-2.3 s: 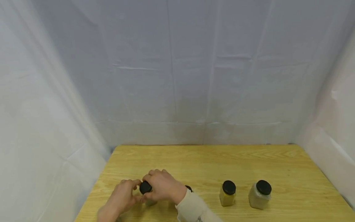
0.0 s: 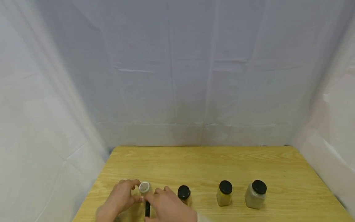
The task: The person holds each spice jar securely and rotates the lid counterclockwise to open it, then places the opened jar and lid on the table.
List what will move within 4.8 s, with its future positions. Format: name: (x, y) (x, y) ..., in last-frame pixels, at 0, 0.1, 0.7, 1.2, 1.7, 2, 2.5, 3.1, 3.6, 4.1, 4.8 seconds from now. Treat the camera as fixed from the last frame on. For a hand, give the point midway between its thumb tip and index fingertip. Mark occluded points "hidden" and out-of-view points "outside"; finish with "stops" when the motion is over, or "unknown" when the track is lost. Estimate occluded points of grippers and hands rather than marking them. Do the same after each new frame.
black lid of the beige spice jar: (148, 208) (147, 213) (150, 219) (152, 220) (152, 220) hidden hidden hidden hidden hidden hidden
left hand: (141, 191) (141, 191) (141, 190) (140, 189) (153, 181) (173, 192) (179, 193) (178, 190) stops
right hand: (139, 206) (140, 211) (143, 220) (147, 220) (161, 200) (175, 187) (176, 191) (176, 190) (177, 188) (180, 191) (180, 188)

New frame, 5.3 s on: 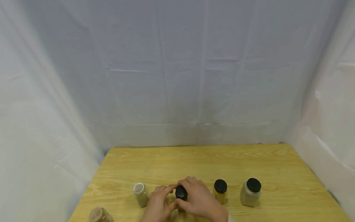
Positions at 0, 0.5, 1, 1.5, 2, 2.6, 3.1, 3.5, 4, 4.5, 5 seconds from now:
right hand: (171, 190) (179, 190) (173, 189) (179, 189) (173, 188) (177, 189) (173, 189) (178, 190) (174, 189) (177, 190) (175, 188)

